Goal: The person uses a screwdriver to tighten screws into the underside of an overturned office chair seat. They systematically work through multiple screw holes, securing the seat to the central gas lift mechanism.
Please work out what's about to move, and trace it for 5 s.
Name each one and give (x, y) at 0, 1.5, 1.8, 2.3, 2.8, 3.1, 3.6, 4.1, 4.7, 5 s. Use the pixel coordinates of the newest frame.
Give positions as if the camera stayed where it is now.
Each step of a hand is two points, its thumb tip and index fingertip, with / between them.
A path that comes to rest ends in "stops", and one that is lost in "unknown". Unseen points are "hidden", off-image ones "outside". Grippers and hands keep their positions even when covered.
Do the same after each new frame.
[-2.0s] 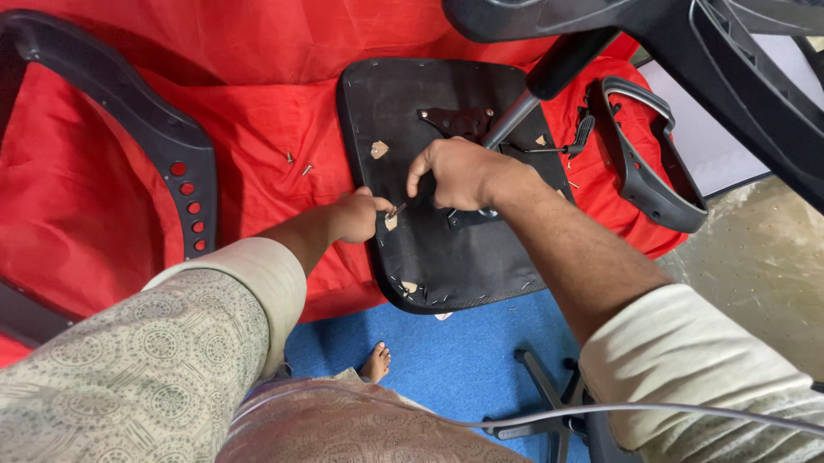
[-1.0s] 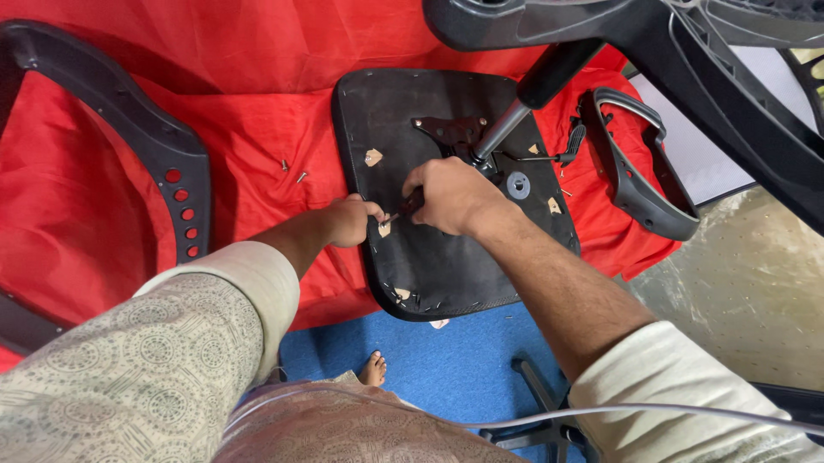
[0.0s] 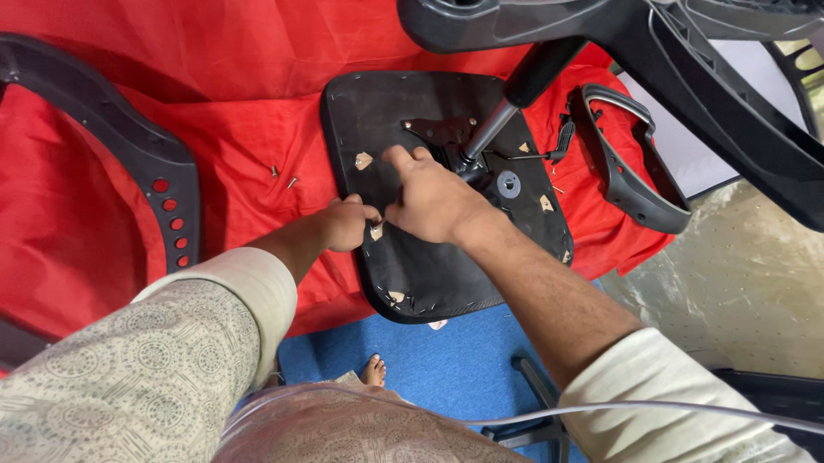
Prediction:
black-handled screwdriver: (402, 197) (406, 192) (404, 193) (395, 189) (392, 194) (383, 193) (407, 193) (384, 199) (425, 190) (425, 185)
left hand: (377, 235)/(381, 223) (360, 231)/(384, 226) (357, 232)/(383, 226) (371, 230)/(379, 221) (357, 226)/(373, 220) (364, 229)/(374, 224) (356, 233)/(372, 220) (365, 223)/(367, 218) (353, 229)/(370, 226) (352, 229)/(373, 223)
right hand: (400, 214)/(393, 165) (399, 203)/(410, 191) (398, 207)/(408, 191) (378, 189)/(384, 145) (371, 191)/(390, 174) (387, 203)/(374, 170) (395, 195)/(400, 143) (377, 210)/(364, 177) (410, 199)/(423, 169) (415, 194)/(423, 167)

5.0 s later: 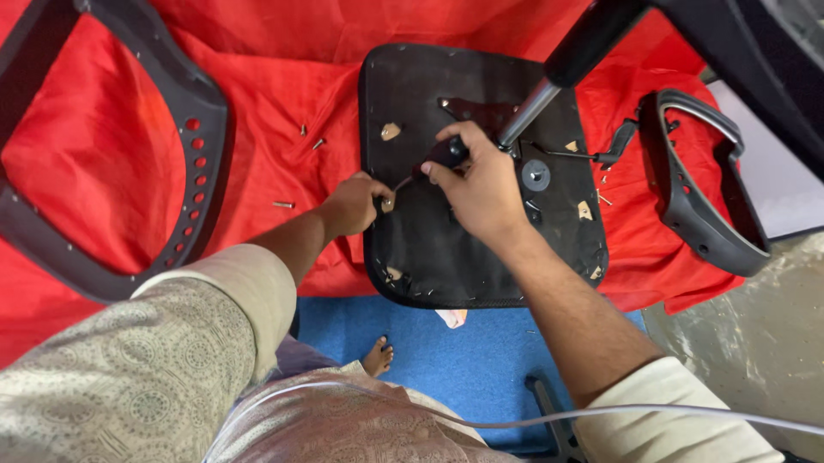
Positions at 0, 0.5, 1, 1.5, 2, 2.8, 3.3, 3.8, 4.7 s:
black-handled screwdriver: (435, 159) (437, 161) (427, 154) (404, 163) (405, 156) (414, 163) (416, 157) (412, 158) (398, 155)
right hand: (424, 168)/(436, 140) (417, 160)/(446, 149) (407, 154)/(442, 144) (390, 180)/(393, 163) (400, 171)/(388, 141) (395, 166)/(400, 147) (400, 159)/(410, 136) (404, 168)/(406, 133) (373, 149)/(390, 129)

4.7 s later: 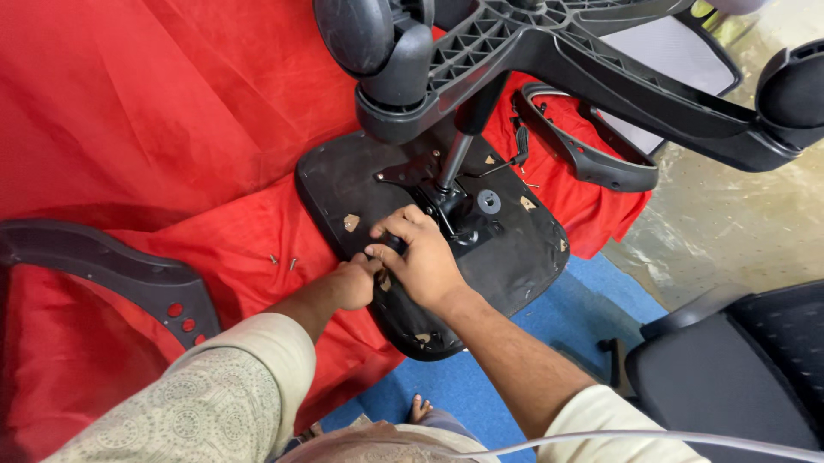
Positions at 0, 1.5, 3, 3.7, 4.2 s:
black-handled screwdriver: (393, 246) (402, 245) (408, 233) (407, 225) (395, 236)
left hand: (366, 284)/(382, 273) (375, 283)/(384, 266) (391, 273)/(390, 273) (399, 281)/(406, 260) (403, 258)/(398, 247)
right hand: (370, 252)/(375, 230) (390, 258)/(379, 230) (390, 245)/(384, 219) (395, 241)/(381, 215) (385, 249)/(374, 230)

